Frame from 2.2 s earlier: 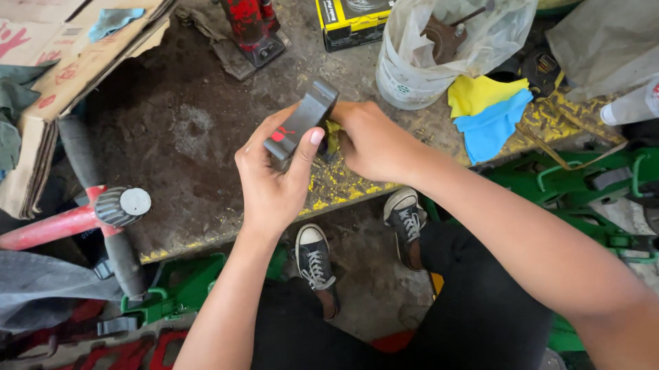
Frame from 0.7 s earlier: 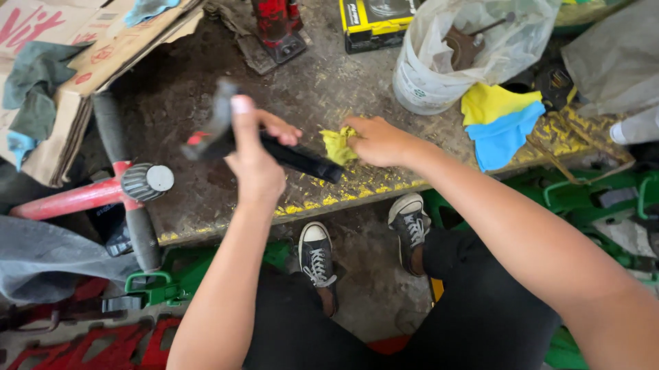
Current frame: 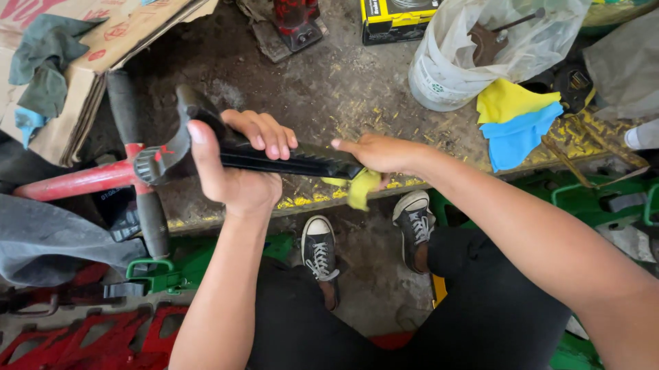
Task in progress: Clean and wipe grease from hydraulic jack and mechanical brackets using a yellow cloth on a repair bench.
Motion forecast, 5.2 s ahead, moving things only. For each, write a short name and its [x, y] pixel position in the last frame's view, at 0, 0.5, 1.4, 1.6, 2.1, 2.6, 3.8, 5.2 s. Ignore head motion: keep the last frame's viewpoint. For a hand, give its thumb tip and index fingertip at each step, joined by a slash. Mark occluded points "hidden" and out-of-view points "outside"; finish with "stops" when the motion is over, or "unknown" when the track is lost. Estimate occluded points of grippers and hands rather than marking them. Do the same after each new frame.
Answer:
black notched jack stand bar: [257, 156] [263, 157] [258, 161] [262, 163] [255, 169] [313, 144] hidden [346, 134]
crumpled yellow cloth: [358, 185] [349, 177] [340, 149] [362, 182] [353, 138] [447, 64] [310, 142] [403, 69]
left hand: [188, 128]/[254, 153] [214, 146]/[270, 163] [207, 153]/[266, 162] [181, 159]/[257, 160] [195, 172]/[259, 165] [339, 132]/[338, 131] [367, 145]/[354, 113] [368, 117]/[350, 108]
right hand: [334, 141]/[352, 179] [333, 142]/[359, 172] [337, 132]/[341, 143] [344, 134]/[346, 162] [343, 115]/[345, 137] [479, 55]/[429, 98] [304, 181]/[298, 120] [415, 85]/[402, 37]

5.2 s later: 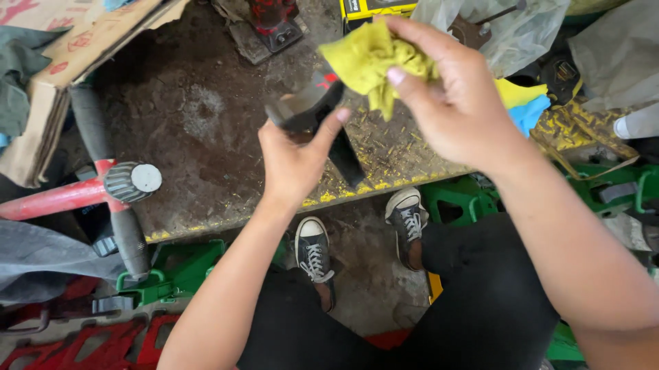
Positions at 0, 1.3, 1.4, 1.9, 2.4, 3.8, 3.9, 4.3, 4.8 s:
black notched jack stand bar: [324, 132] [329, 143] [330, 148] [328, 148] [325, 147] [258, 181] [258, 185] [273, 157] [306, 151]
crumpled yellow cloth: [376, 62] [360, 123] [362, 137] [368, 145] [368, 147] [363, 173] [356, 176] [355, 121] [318, 105]
left hand: [346, 113]/[328, 104] [342, 138]/[320, 113] [341, 141]/[322, 115] [336, 137]/[319, 119] [353, 141]/[339, 124] [257, 176]/[270, 176] [259, 178]/[270, 173] [308, 137]/[303, 150] [330, 149]/[319, 137]
right hand: [390, 78]/[373, 29] [353, 111]/[332, 99] [356, 128]/[340, 120] [364, 151]/[352, 142] [365, 156]/[357, 147] [332, 143]/[338, 160] [332, 145]/[334, 160] [354, 86]/[352, 108] [296, 126]/[331, 106]

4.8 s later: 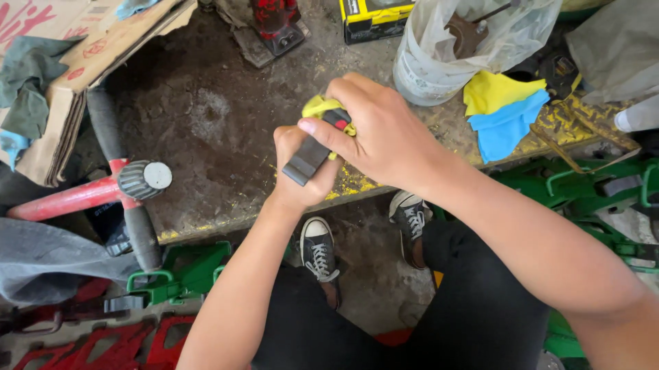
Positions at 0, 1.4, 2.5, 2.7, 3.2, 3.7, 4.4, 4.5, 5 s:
black notched jack stand bar: [312, 154] [315, 116] [321, 110] [331, 109] [344, 148] [345, 142] [282, 144] [275, 147] [213, 98]
crumpled yellow cloth: [324, 109] [346, 75] [322, 82] [339, 77] [346, 103] [340, 93] [303, 135] [299, 137] [336, 81]
left hand: [335, 152]/[325, 140] [320, 121]/[305, 89] [353, 121]/[285, 77] [366, 136]/[303, 76] [375, 152]/[362, 123] [364, 162]/[357, 144] [276, 122]/[267, 86] [264, 127]/[254, 86] [79, 91]/[84, 51]
right hand: [304, 129]/[336, 110] [325, 104]/[356, 74] [341, 91]/[303, 96] [346, 62]/[317, 88] [313, 102]/[312, 114] [322, 67]/[319, 92] [311, 129]/[302, 121] [306, 129]/[299, 118] [328, 85]/[328, 73]

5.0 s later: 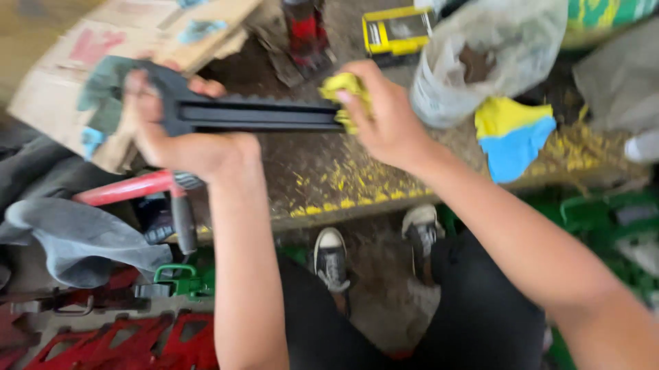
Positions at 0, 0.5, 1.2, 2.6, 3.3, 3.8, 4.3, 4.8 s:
black notched jack stand bar: [242, 113] [304, 160] [251, 139] [259, 141] [286, 152] [301, 147] [286, 135] [286, 147]
crumpled yellow cloth: [346, 99] [352, 168] [345, 152] [319, 155] [327, 197] [304, 209] [276, 180] [262, 242]
left hand: [140, 107]/[145, 77] [207, 124]/[214, 85] [159, 128]/[157, 94] [183, 124]/[191, 112] [223, 78]/[252, 71] [267, 48]/[322, 33] [246, 55]/[284, 38] [247, 57]/[281, 49]
right hand: [339, 102]/[340, 92] [326, 125]/[326, 132] [335, 130]/[343, 137] [331, 168]/[321, 148] [324, 221]/[322, 176] [320, 236]/[291, 203] [307, 204]/[268, 196] [292, 250]/[256, 240]

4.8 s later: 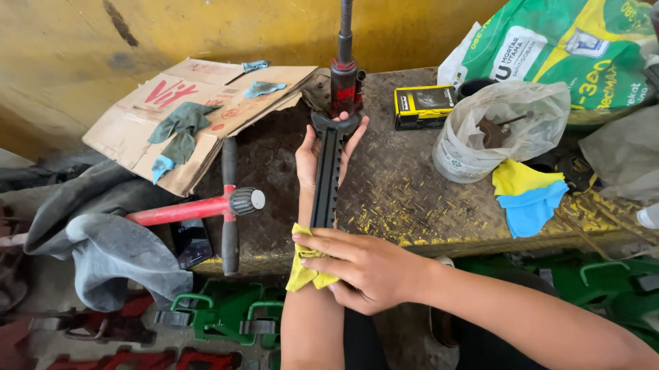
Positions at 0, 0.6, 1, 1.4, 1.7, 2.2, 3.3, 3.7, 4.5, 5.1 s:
black notched jack stand bar: [326, 193] [334, 205] [335, 213] [329, 201] [331, 208] [329, 202] [332, 212] [330, 205] [330, 209] [329, 218]
crumpled yellow cloth: [309, 262] [338, 164] [322, 202] [297, 280] [347, 141] [303, 244] [341, 163] [307, 265] [291, 292] [317, 198]
left hand: [307, 122]/[335, 119] [327, 125]/[363, 124] [327, 128]/[365, 124] [322, 129]/[360, 132] [327, 133]/[359, 135] [317, 126]/[353, 128] [328, 130]/[365, 132] [321, 129]/[356, 131] stops
right hand: [332, 273]/[306, 258] [349, 179]/[338, 171] [343, 212]/[336, 208] [322, 284]/[314, 273] [354, 159]/[346, 155] [326, 248]/[312, 245] [359, 194]/[340, 178] [331, 291]/[308, 282] [321, 315]/[306, 305] [337, 214]/[323, 203]

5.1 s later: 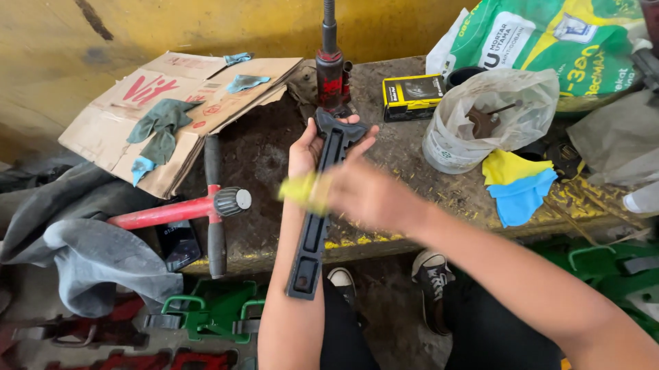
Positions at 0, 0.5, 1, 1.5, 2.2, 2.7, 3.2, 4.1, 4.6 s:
crumpled yellow cloth: [306, 191] [287, 252] [331, 127] [292, 250] [287, 260] [317, 195] [332, 146] [346, 133] [351, 138]
left hand: [308, 117]/[347, 120] [299, 119]/[336, 118] [311, 121]/[339, 123] [303, 119]/[341, 122] [313, 118]/[354, 125] [323, 124]/[360, 131] [326, 124]/[361, 129] [332, 131]/[356, 131] [339, 136]/[361, 133]
right hand: [327, 207]/[312, 197] [308, 269]/[296, 262] [343, 148]/[334, 138] [314, 257]/[306, 249] [312, 263]/[295, 265] [331, 227]/[322, 217] [353, 163]/[341, 153] [361, 148]/[354, 132] [364, 150]/[357, 134]

